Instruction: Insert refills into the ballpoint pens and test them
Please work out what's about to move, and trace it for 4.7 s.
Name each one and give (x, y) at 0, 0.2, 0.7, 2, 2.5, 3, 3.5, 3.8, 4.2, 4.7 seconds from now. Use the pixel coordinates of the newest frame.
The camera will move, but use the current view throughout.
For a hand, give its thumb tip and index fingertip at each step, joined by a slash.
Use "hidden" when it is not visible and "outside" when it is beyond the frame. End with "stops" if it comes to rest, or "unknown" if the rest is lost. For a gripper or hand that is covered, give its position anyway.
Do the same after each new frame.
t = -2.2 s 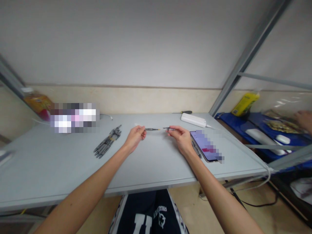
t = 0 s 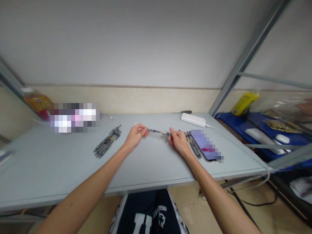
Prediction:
grey ballpoint pen: (157, 132) (157, 131) (156, 130) (158, 133) (160, 133) (161, 131) (164, 127) (167, 131) (174, 131) (176, 131)
left hand: (149, 128)/(146, 130) (148, 128)/(145, 130) (148, 128)/(144, 130) (152, 131)/(153, 131) (152, 131)/(154, 131) (157, 136)/(158, 133) (158, 137)/(157, 136) (159, 137)/(158, 138) (150, 129)/(149, 135) (149, 130)/(147, 137)
right hand: (170, 127)/(169, 140) (165, 132)/(166, 129) (164, 134)/(165, 128) (165, 132)/(167, 140) (167, 132)/(169, 140) (171, 124)/(168, 124) (167, 123)/(166, 124) (174, 114)/(169, 120) (179, 110)/(179, 121) (177, 111)/(180, 121)

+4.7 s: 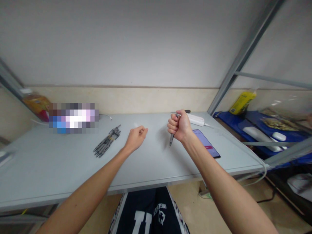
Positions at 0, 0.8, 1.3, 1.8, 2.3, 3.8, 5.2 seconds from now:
grey ballpoint pen: (174, 129) (174, 130) (173, 130) (172, 136) (177, 132) (181, 138) (181, 138)
left hand: (148, 129)/(146, 136) (149, 130)/(146, 137) (149, 131)/(147, 137) (146, 131)/(145, 134) (129, 130)/(127, 126) (123, 132)/(128, 128) (158, 141)/(154, 142)
right hand: (176, 109)/(178, 119) (174, 111)/(177, 119) (175, 113)/(171, 120) (169, 132)/(169, 132) (176, 131)/(178, 131) (161, 139)/(160, 138) (161, 143)/(162, 141)

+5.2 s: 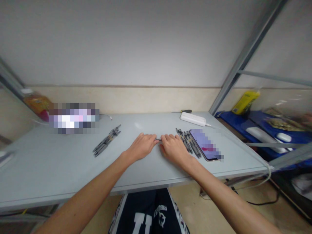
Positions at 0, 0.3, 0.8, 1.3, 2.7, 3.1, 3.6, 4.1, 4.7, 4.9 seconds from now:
grey ballpoint pen: (158, 140) (162, 142) (154, 143) (158, 137) (156, 132) (156, 130) (154, 129) (152, 129) (148, 128) (149, 128)
left hand: (158, 142)/(154, 143) (159, 142)/(159, 141) (147, 142)/(148, 144) (155, 137)/(153, 141) (150, 129)/(148, 130) (149, 128)/(147, 130) (145, 123)/(143, 132) (141, 123)/(139, 133) (139, 123)/(137, 132) (139, 123)/(137, 133)
right hand: (162, 144)/(162, 142) (161, 143)/(164, 148) (159, 143)/(159, 145) (161, 136)/(163, 139) (163, 131)/(163, 134) (164, 129)/(164, 133) (163, 131)/(162, 126) (163, 133)/(162, 129) (171, 131)/(171, 126) (170, 131)/(169, 127)

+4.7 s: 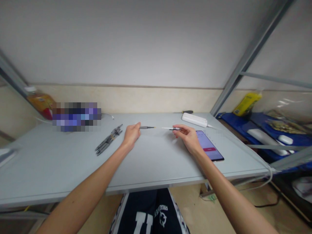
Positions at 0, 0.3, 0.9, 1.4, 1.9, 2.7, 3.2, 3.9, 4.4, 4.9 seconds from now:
grey ballpoint pen: (150, 127) (151, 127) (155, 132) (158, 132) (158, 130) (157, 131) (158, 133) (164, 130) (175, 133) (176, 133)
left hand: (141, 122)/(139, 132) (141, 123)/(139, 132) (145, 125)/(141, 135) (149, 125)/(148, 129) (149, 126)/(148, 129) (150, 128)/(148, 130) (151, 128)/(147, 131) (157, 134)/(155, 134) (155, 132)/(153, 133) (154, 132)/(153, 135)
right hand: (173, 131)/(172, 126) (172, 131)/(171, 127) (165, 135)/(164, 131) (168, 129)/(168, 144) (170, 128)/(168, 140) (167, 132)/(166, 139) (166, 135)/(166, 137) (174, 124)/(174, 125) (178, 114)/(181, 122) (178, 112)/(181, 122)

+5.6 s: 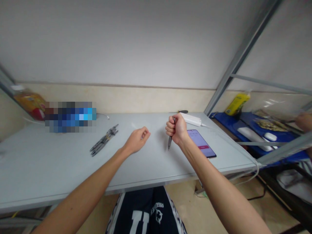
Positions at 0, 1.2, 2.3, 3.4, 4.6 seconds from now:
left hand: (150, 133)/(149, 136) (145, 132)/(146, 133) (120, 131)/(124, 127) (128, 118)/(129, 121) (108, 114)/(99, 104)

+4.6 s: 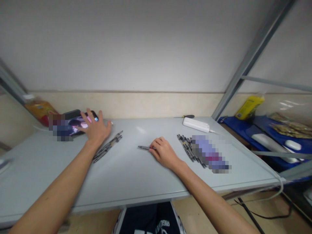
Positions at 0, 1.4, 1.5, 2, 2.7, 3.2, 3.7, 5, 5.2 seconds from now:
grey ballpoint pen: (148, 148) (153, 145) (154, 144) (153, 150) (154, 142) (153, 141) (153, 142) (155, 137) (154, 137)
left hand: (111, 120)/(103, 111) (149, 145)/(147, 146) (149, 145)/(149, 145) (148, 147)/(148, 149) (151, 144)/(149, 146) (149, 140)/(151, 141) (148, 141)/(148, 144) (145, 135)/(143, 136) (145, 135)/(143, 136)
right hand: (150, 150)/(151, 149) (154, 148)/(157, 149) (157, 146)/(159, 148) (154, 150)/(156, 153) (156, 144)/(158, 144) (158, 143)/(157, 142) (158, 143)/(158, 144) (162, 140)/(164, 137) (164, 136)/(163, 138)

